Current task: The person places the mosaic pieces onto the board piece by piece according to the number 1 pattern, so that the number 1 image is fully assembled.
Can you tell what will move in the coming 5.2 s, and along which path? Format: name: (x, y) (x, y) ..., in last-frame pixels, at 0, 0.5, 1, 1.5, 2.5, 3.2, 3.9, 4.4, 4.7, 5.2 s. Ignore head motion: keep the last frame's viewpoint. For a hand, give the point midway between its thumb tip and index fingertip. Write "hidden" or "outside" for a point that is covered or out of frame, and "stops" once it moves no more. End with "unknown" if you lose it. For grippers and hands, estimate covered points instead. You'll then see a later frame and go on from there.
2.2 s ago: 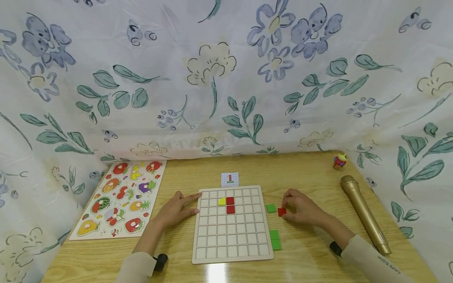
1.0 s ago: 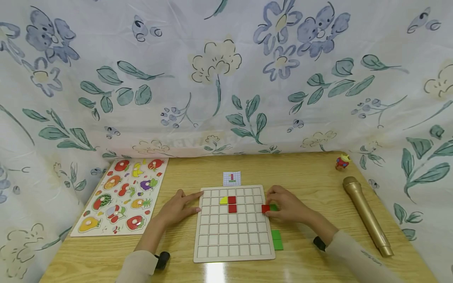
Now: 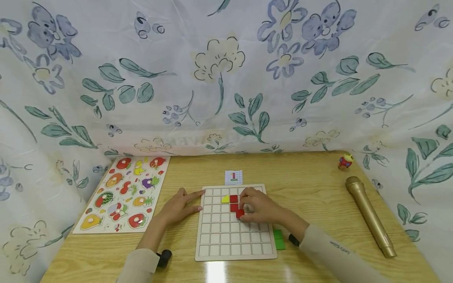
right hand: (236, 216) (232, 218) (231, 218) (236, 213) (273, 223) (273, 231) stops

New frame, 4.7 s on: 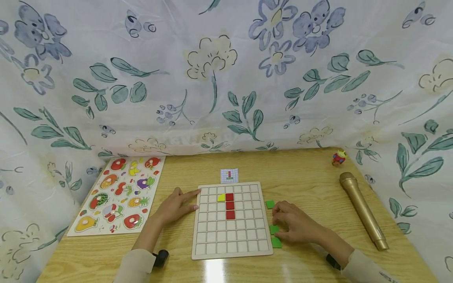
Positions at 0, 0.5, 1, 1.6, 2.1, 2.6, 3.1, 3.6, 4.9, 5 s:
green square mosaic tile: (275, 230) (272, 226) (263, 223) (247, 222) (235, 224) (224, 225) stops
right hand: (270, 231) (268, 229) (260, 226) (243, 225) (232, 227) (221, 227) (218, 227) (218, 227) (269, 203) (270, 203)

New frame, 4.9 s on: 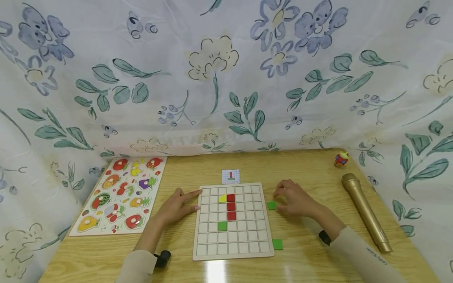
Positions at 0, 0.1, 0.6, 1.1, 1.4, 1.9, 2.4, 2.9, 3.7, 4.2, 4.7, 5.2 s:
green square mosaic tile: (272, 205) (272, 205) (272, 205) (273, 206) (272, 207) (271, 207) (266, 210) (262, 213) (243, 221) (235, 225) stops
right hand: (271, 204) (271, 204) (270, 206) (270, 208) (270, 209) (269, 209) (263, 213) (259, 216) (241, 223) (232, 227) (230, 227) (233, 225)

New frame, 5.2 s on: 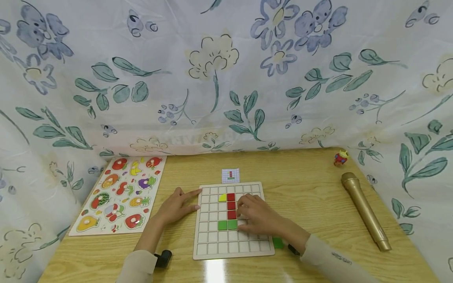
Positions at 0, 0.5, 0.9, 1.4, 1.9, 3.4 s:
right hand: (234, 224) (254, 225) (264, 234) (271, 244) (273, 242) unknown

